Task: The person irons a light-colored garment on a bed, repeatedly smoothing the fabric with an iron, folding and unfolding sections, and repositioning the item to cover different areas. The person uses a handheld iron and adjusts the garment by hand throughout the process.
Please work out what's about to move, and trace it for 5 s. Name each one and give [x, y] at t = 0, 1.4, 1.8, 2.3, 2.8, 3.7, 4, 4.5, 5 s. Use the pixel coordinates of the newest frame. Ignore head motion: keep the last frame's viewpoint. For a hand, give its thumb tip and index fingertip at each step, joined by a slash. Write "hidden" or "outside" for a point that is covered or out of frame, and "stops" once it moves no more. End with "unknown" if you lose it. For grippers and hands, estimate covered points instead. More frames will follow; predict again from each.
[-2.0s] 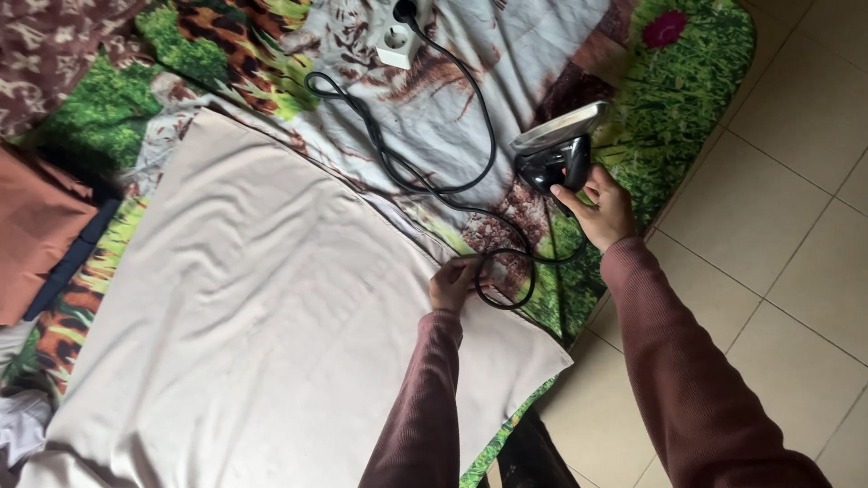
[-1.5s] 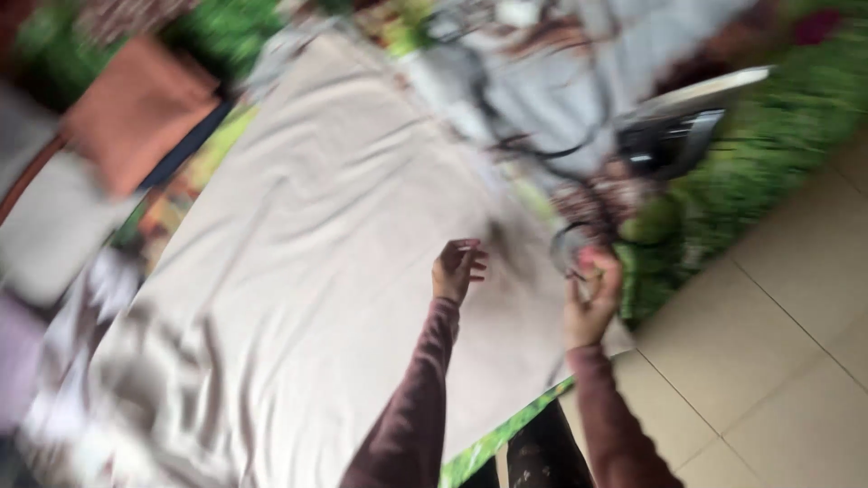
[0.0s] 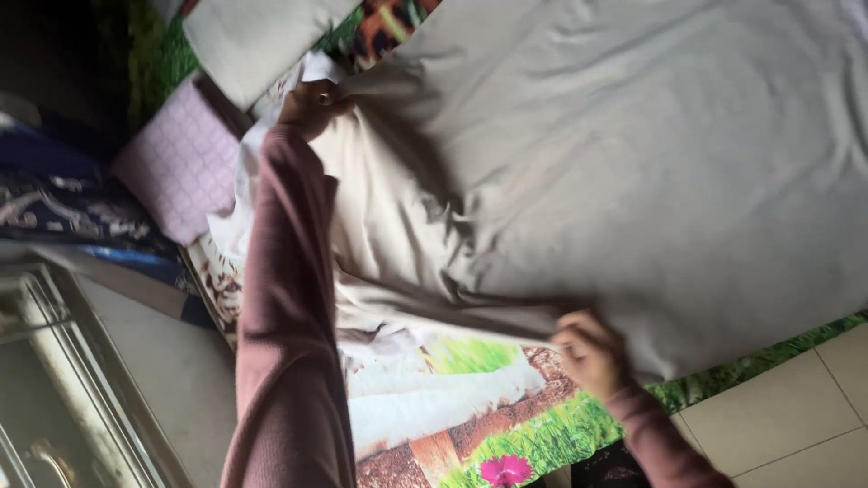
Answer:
beige garment with lilac sleeves: [583, 190] [658, 130] [658, 140] [685, 114] [658, 145] [650, 178] [635, 183] [608, 192] [620, 203]
left hand: [354, 104]/[333, 103] outside [506, 85]/[492, 70] [429, 230]/[419, 224] [441, 227]/[402, 179] [433, 156]/[401, 152] [354, 154]/[355, 154] [495, 336]/[459, 320] [526, 412]/[504, 391]
right hand: [568, 340]/[556, 345] outside [817, 184]/[824, 166] [596, 174]/[589, 127] [619, 274]/[598, 269] [602, 302]/[574, 268] [550, 341]/[530, 302] [571, 364]/[546, 336] [627, 377]/[589, 358]

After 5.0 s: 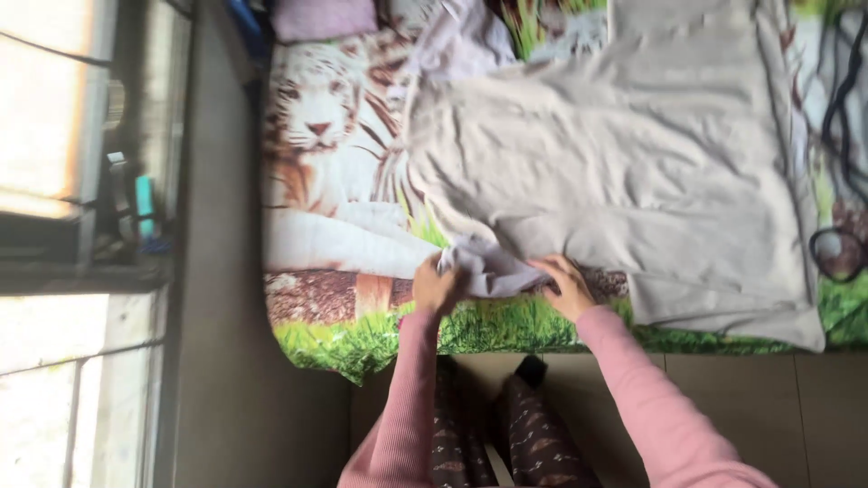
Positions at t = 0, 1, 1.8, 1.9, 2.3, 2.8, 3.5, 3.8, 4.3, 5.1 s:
beige garment with lilac sleeves: [604, 176] [614, 168] [605, 178] [614, 167] [602, 177] [591, 179] [600, 157] [586, 162] [590, 152] [590, 152]
left hand: [465, 266]/[453, 256] [461, 252]/[446, 259] [488, 208]/[492, 177] [525, 210]/[514, 178] [488, 203]/[461, 182] [471, 151]/[450, 129] [510, 90]/[492, 66] [615, 127]/[612, 95] [673, 134]/[674, 102] [738, 146]/[742, 111]
right hand: [544, 291]/[527, 262] [568, 294]/[562, 264] [610, 235]/[611, 217] [616, 222]/[623, 197] [745, 223]/[779, 204] [737, 131]/[763, 111] [691, 42]/[698, 19] [695, 122]/[704, 94] outside outside

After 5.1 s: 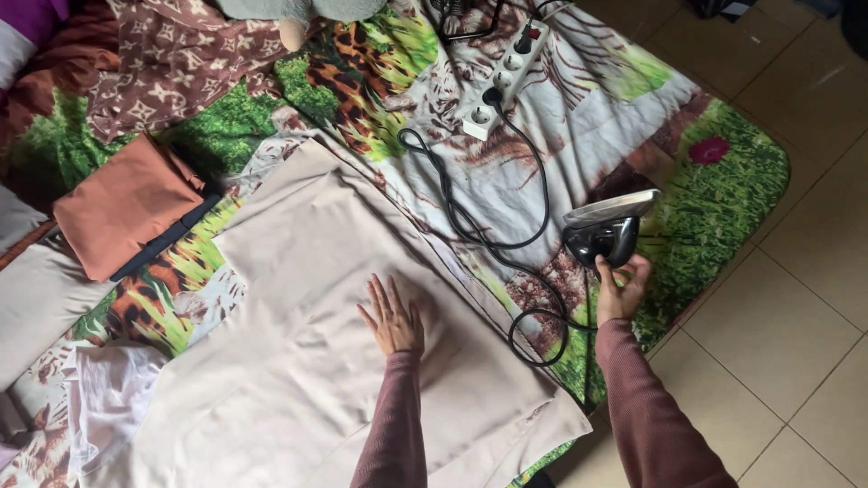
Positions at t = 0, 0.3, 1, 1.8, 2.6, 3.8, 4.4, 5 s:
black and silver clothes iron: [606, 230] [608, 220] [332, 384] [270, 342] [371, 257] [327, 434] [367, 393] [391, 332]
left hand: [413, 304]/[390, 278] [389, 323]/[365, 300] [269, 454]/[237, 443] [256, 418]/[216, 410] [221, 363]/[199, 346] outside/[191, 483] [300, 441]/[266, 424] [334, 385]/[300, 375]
right hand: [597, 259]/[622, 257] [598, 251]/[610, 242] [288, 408]/[322, 387] [218, 371]/[254, 343] [326, 261]/[354, 245] [281, 463]/[312, 441] [325, 417]/[359, 396] [360, 344]/[390, 330]

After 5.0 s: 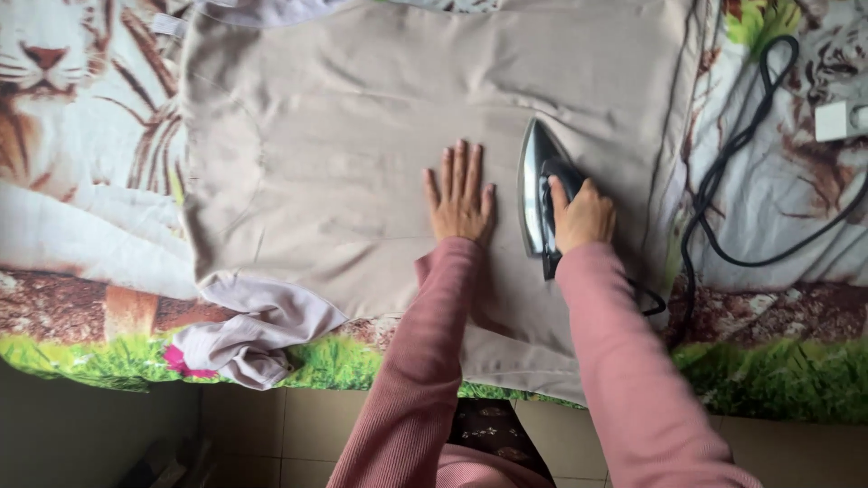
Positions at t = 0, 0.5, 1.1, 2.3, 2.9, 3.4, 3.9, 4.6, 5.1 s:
black and silver clothes iron: [548, 192] [623, 197] [584, 264] [583, 308] [518, 280] [310, 245] [327, 206] [279, 135] [273, 133]
left hand: [491, 187]/[475, 147] [476, 208]/[469, 169] [351, 263]/[332, 228] [447, 286]/[430, 243] [331, 281]/[275, 251] [302, 301]/[231, 285] [271, 231]/[224, 212] [259, 221]/[205, 216] [242, 250]/[172, 260]
right hand: [554, 181]/[577, 197] [637, 172]/[652, 198] [584, 247]/[605, 265] [586, 298]/[609, 314] [513, 277]/[540, 279] [294, 247]/[340, 228] [313, 209]/[358, 188] [266, 136]/[306, 113] [245, 125]/[292, 105]

